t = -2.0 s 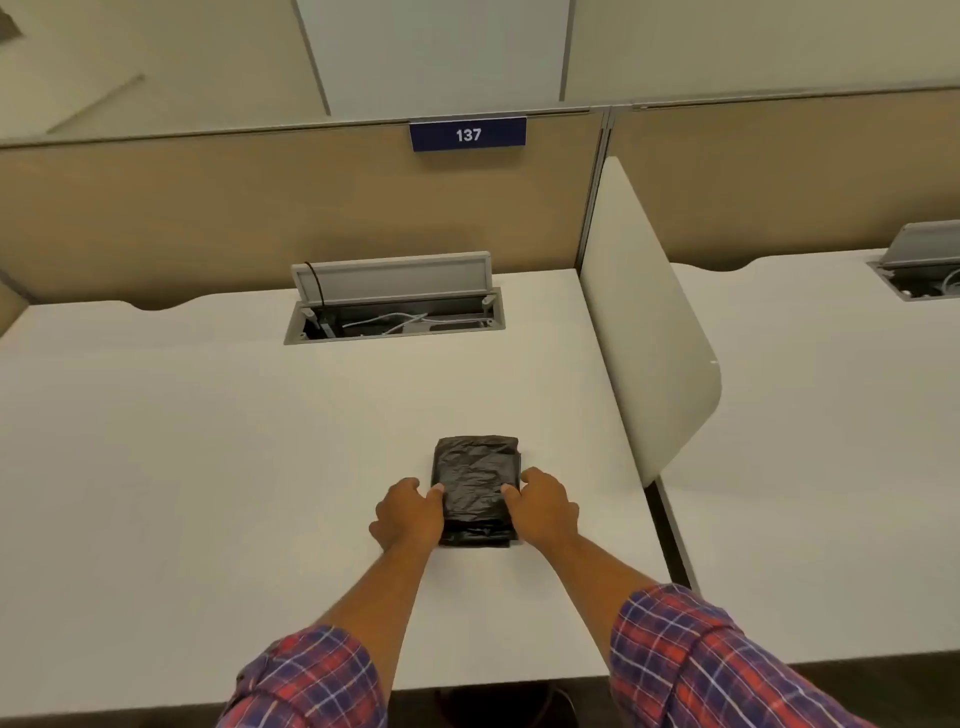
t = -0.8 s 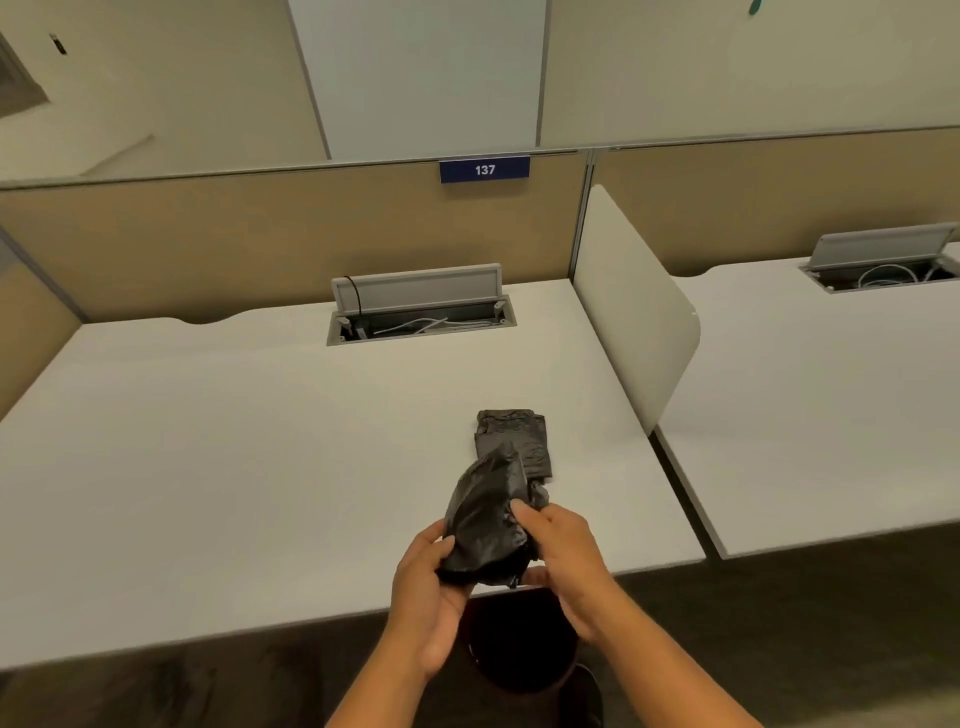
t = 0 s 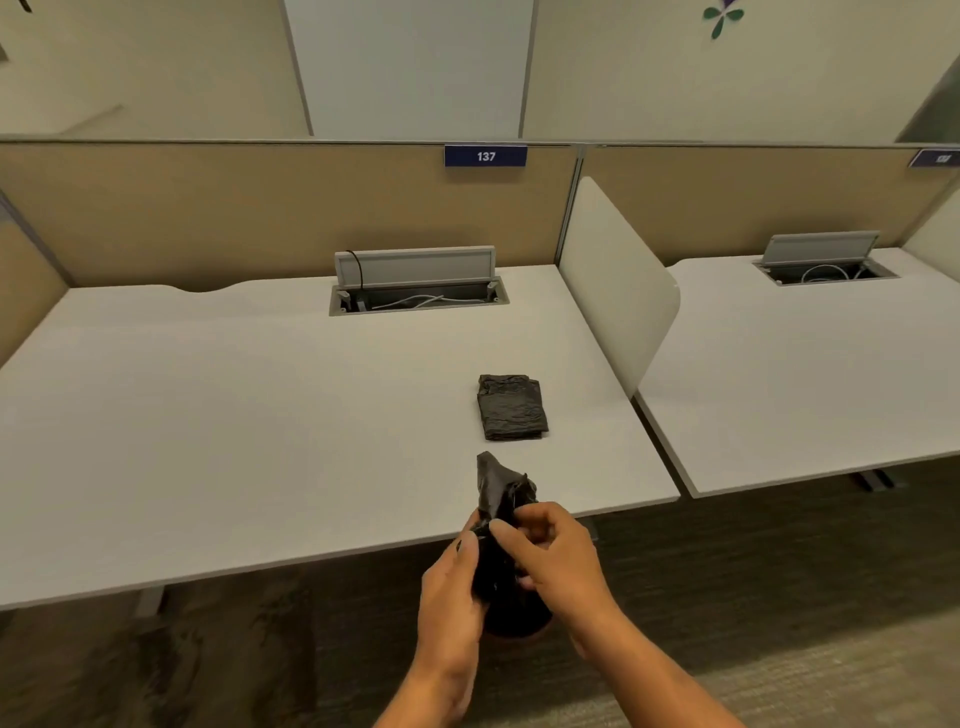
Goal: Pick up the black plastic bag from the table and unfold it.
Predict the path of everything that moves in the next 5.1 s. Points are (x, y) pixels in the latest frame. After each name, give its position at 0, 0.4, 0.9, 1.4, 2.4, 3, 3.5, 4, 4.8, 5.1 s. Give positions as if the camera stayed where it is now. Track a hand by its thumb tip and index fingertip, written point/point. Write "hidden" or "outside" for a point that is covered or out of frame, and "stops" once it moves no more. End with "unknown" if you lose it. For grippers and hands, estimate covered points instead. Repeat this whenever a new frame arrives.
black plastic bag: (501, 525) (519, 521) (590, 523) (565, 536) (563, 529) (568, 548) (585, 544) (586, 563) (554, 537) (537, 549)
left hand: (469, 531)/(498, 512) (426, 535)/(453, 519) (589, 526)/(550, 503) (531, 516)/(552, 510) (522, 501)/(543, 490) (490, 495)/(513, 494) (522, 497)/(546, 483) (529, 487)/(503, 465) (474, 511)/(497, 513) (423, 518)/(446, 489)
right hand: (498, 524)/(507, 513) (580, 496)/(566, 485) (587, 498)/(586, 485) (589, 513)/(592, 501) (608, 508)/(611, 490) (619, 496)/(607, 491) (658, 490)/(645, 459) (579, 491)/(583, 510) (617, 490)/(628, 507) (636, 528)/(638, 521)

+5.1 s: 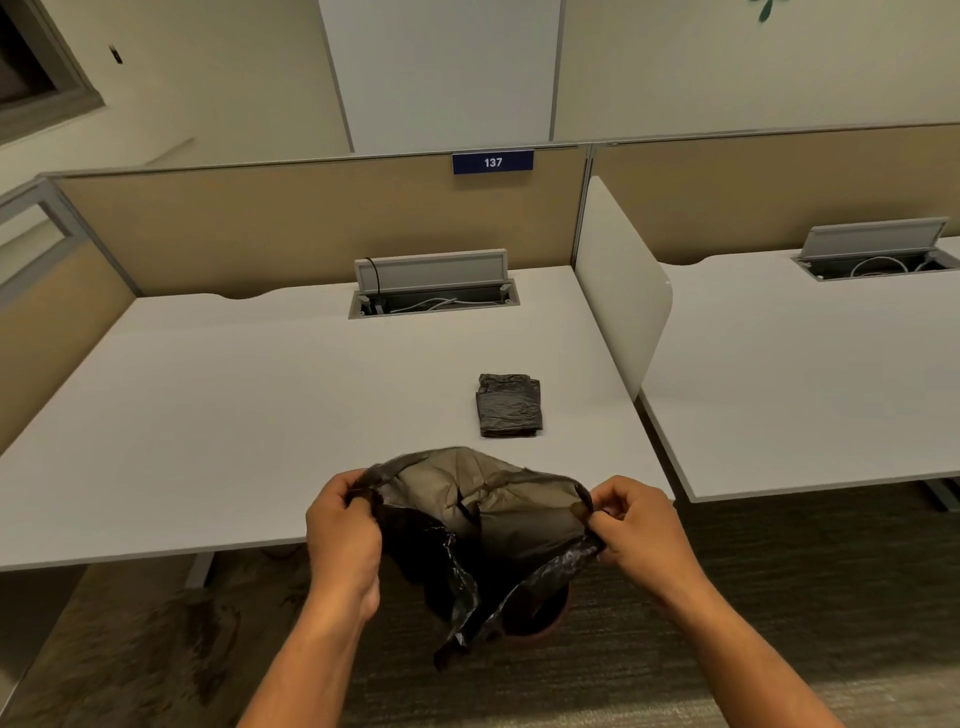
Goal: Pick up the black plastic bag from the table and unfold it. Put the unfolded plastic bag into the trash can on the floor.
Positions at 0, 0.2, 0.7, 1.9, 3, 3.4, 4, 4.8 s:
black plastic bag: (477, 533) (487, 577) (481, 612) (427, 632) (496, 677) (523, 621) (521, 614) (516, 567)
left hand: (374, 498)/(394, 473) (415, 478)/(437, 467) (440, 517)/(452, 490) (389, 529)/(418, 514) (404, 606)/(423, 591) (438, 591)/(450, 556) (458, 597)/(458, 587) (464, 529)/(471, 540)
right hand: (580, 520)/(580, 512) (551, 514)/(568, 467) (524, 505)/(498, 494) (439, 586)/(466, 491) (595, 615)/(587, 586) (604, 591)/(599, 558) (596, 602)/(590, 602) (569, 533)/(566, 538)

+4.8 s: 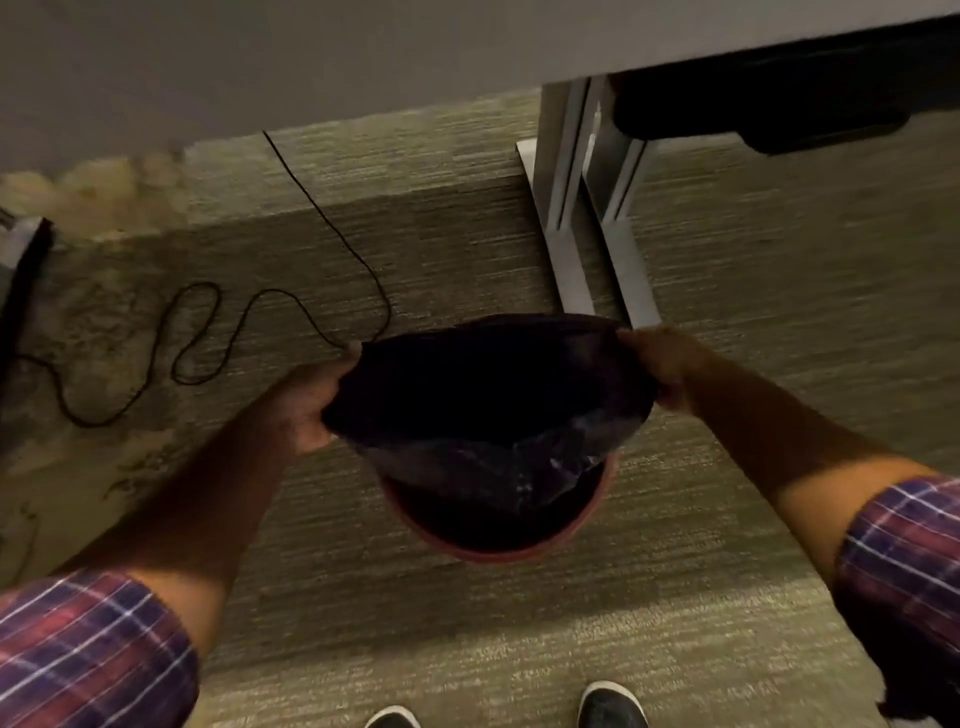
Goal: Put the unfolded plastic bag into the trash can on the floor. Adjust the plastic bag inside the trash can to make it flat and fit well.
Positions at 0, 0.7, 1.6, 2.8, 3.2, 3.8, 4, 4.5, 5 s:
black plastic bag: (492, 413) (497, 436) (497, 415) (500, 451) (501, 442) (503, 447) (507, 488) (503, 661) (504, 643)
round red trash can: (497, 480) (497, 480) (497, 480) (497, 480) (497, 480) (502, 446) (505, 495) (490, 703) (471, 700)
left hand: (368, 345)/(390, 367) (367, 404)/(374, 419) (364, 401)/(367, 411) (412, 564)/(415, 561) (405, 556)/(404, 544) (417, 502)/(416, 507) (407, 552)/(408, 549) outside/(390, 707) outside/(387, 699)
right hand: (610, 335)/(599, 348) (624, 418)/(622, 426) (628, 406)/(631, 417) (603, 541)/(602, 541) (622, 527)/(622, 517) (611, 501)/(608, 485) (617, 554)/(619, 535) (628, 714)/(657, 679) (484, 726)/(521, 669)

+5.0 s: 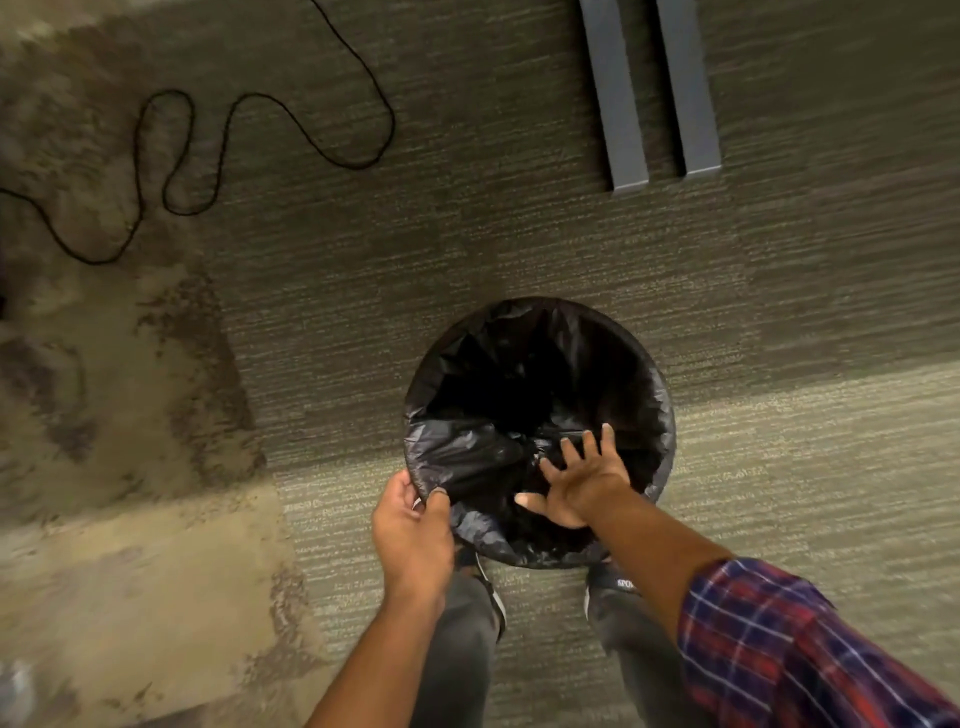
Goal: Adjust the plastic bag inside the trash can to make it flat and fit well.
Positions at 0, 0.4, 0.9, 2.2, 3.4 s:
black plastic bag: (537, 432) (541, 433) (546, 440) (537, 438) (537, 258)
round red trash can: (540, 432) (533, 429) (531, 433) (546, 433) (563, 212)
left hand: (438, 496)/(438, 470) (439, 492)/(439, 467) (442, 496)/(440, 468) (428, 463)/(410, 452) (438, 327)/(456, 310)
right hand: (520, 494)/(548, 457) (510, 442)/(513, 433) (534, 444)/(532, 424) (650, 443)/(682, 419) (659, 283)/(663, 271)

